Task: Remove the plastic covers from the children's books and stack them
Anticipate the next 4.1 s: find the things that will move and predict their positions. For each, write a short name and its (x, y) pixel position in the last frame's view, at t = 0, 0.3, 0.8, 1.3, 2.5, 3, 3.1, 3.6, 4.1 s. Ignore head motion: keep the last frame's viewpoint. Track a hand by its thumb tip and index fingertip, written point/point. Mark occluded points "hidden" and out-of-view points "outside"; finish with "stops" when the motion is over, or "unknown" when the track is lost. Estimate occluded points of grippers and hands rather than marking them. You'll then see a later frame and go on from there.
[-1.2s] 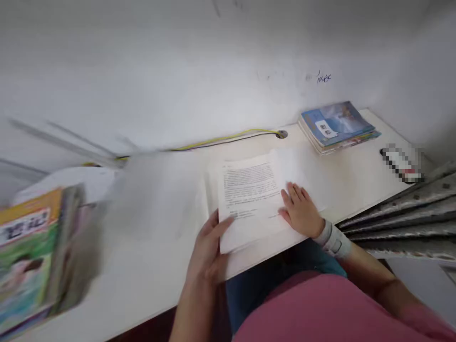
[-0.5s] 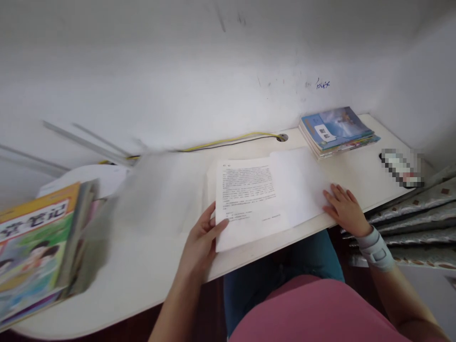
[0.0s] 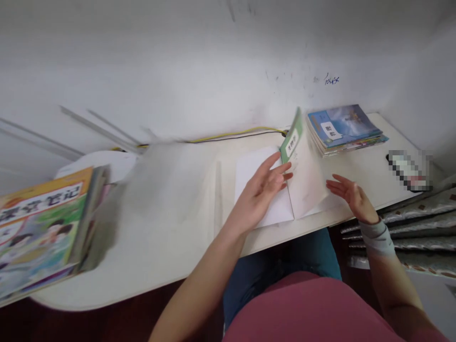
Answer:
green biology textbook with monkeys: (292, 179) (286, 191) (286, 192) (285, 193) stops
clear plastic book cover: (274, 192) (268, 194) (267, 196) (262, 199) (265, 202) stops
left hand: (279, 177)/(278, 155) (267, 202)/(261, 185) (240, 216)/(234, 201) (267, 219)/(259, 198) (252, 223)/(227, 198) (241, 222)/(225, 199) (239, 223)/(225, 199) (246, 222)/(251, 207) (247, 222)/(250, 210)
right hand: (351, 184)/(332, 177) (331, 191)/(327, 177) (333, 195)/(328, 188) (296, 208)/(291, 188) (254, 226)/(251, 205) (249, 227)/(249, 202) (249, 226)/(249, 202) (254, 228)/(253, 212) (254, 186)/(243, 187)

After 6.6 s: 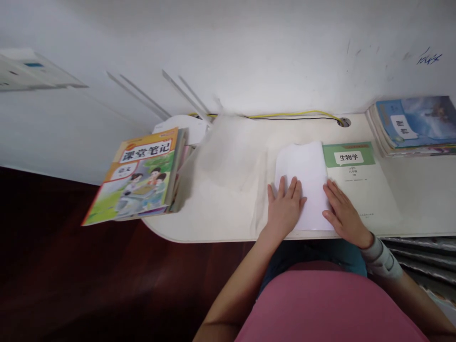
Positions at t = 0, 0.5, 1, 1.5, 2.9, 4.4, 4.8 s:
green biology textbook with monkeys: (331, 186) (328, 188) (329, 188) (329, 189) (333, 200) (355, 196) (354, 197)
clear plastic book cover: (319, 188) (320, 190) (323, 190) (323, 191) (298, 208) (355, 193) (355, 193)
left hand: (303, 198)/(302, 183) (303, 207)/(300, 193) (315, 201)/(307, 182) unknown
right hand: (322, 212)/(325, 184) (316, 213)/(322, 184) (315, 215)/(316, 189) (314, 217)/(320, 186) (315, 254)/(318, 199) unknown

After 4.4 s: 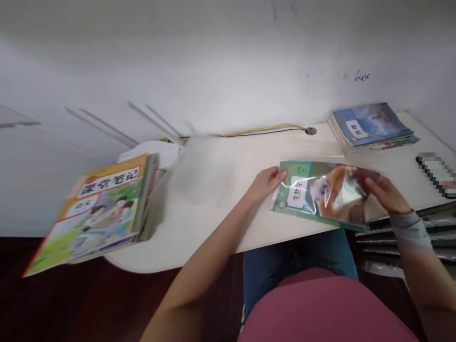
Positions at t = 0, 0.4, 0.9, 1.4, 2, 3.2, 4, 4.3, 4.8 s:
green biology textbook with monkeys: (324, 193) (323, 194) (320, 194) (319, 194) (322, 191) (301, 195) (297, 191) stops
clear plastic book cover: (324, 190) (323, 190) (320, 192) (319, 192) (322, 189) (301, 193) (297, 189) stops
left hand: (286, 171)/(281, 182) (288, 165)/(284, 180) (285, 165)/(284, 180) (284, 168)/(291, 176) (290, 178)/(281, 159) (264, 162)/(263, 161) (299, 174)/(286, 161) (299, 177)/(287, 164) (272, 177)/(265, 166)

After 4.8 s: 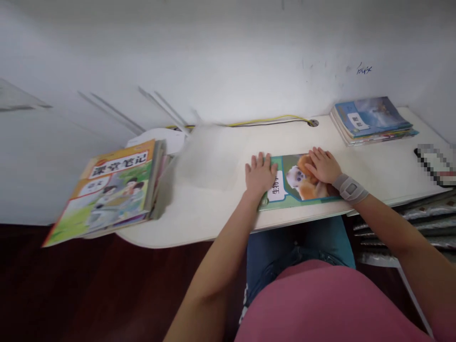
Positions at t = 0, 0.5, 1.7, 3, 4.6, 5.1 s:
green biology textbook with monkeys: (299, 181) (298, 179) (296, 180) (296, 181) (296, 183) (307, 155)
clear plastic book cover: (299, 180) (298, 178) (296, 178) (296, 181) (296, 183) (307, 155)
left hand: (276, 165)/(269, 155) (292, 170)/(286, 159) (262, 157)/(258, 149) (262, 160)/(257, 166) (264, 181)/(263, 181) (268, 160)/(268, 153)
right hand: (307, 164)/(309, 151) (303, 164)/(305, 159) (314, 162)/(310, 157) (321, 150)/(329, 160) (303, 177)/(298, 162) unknown

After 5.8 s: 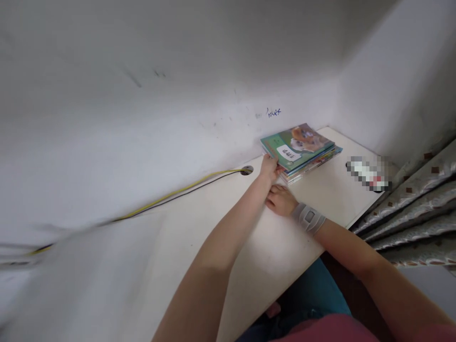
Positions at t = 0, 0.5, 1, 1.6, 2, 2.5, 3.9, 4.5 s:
clear plastic book cover: (85, 285) (85, 285) (72, 309) (85, 307) (102, 303) (164, 299) outside outside
left hand: (281, 154)/(278, 152) (265, 154)/(263, 153) (145, 282)/(151, 268) (105, 322)/(120, 312) (128, 300)/(140, 280) outside outside unknown
right hand: (266, 202)/(265, 198) (269, 201)/(264, 196) (272, 202)/(267, 197) (273, 200)/(270, 195) (221, 282)/(220, 236) (285, 238)/(265, 237) (276, 213)/(270, 202) (271, 214)/(265, 203)

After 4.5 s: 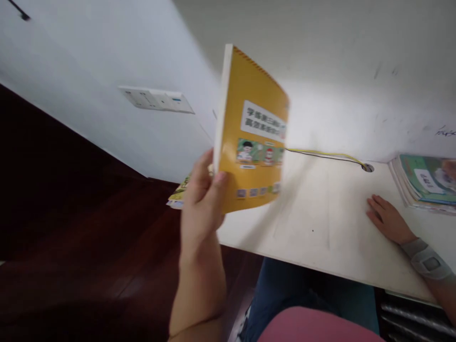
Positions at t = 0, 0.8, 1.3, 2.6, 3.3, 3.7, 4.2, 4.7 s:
clear plastic book cover: (313, 204) (313, 204) (338, 209) (323, 210) (317, 213) stops
yellow Chinese class notes workbook: (253, 138) (320, 208) (306, 205) (302, 204) (300, 207) (302, 206) (314, 205) (322, 211)
left hand: (223, 173)/(213, 152) (291, 206)/(291, 194) (282, 207)/(278, 195) (310, 228)/(310, 207) (274, 241)/(283, 216) (274, 239)/(280, 231) (334, 232)/(313, 189) (368, 262)/(366, 235)
right hand: (370, 213)/(367, 200) (369, 211)/(366, 200) (356, 217)/(356, 203) (368, 240)/(362, 221) (343, 248)/(338, 231) (332, 252)/(332, 234) (322, 237)/(317, 236) (372, 263)/(375, 239)

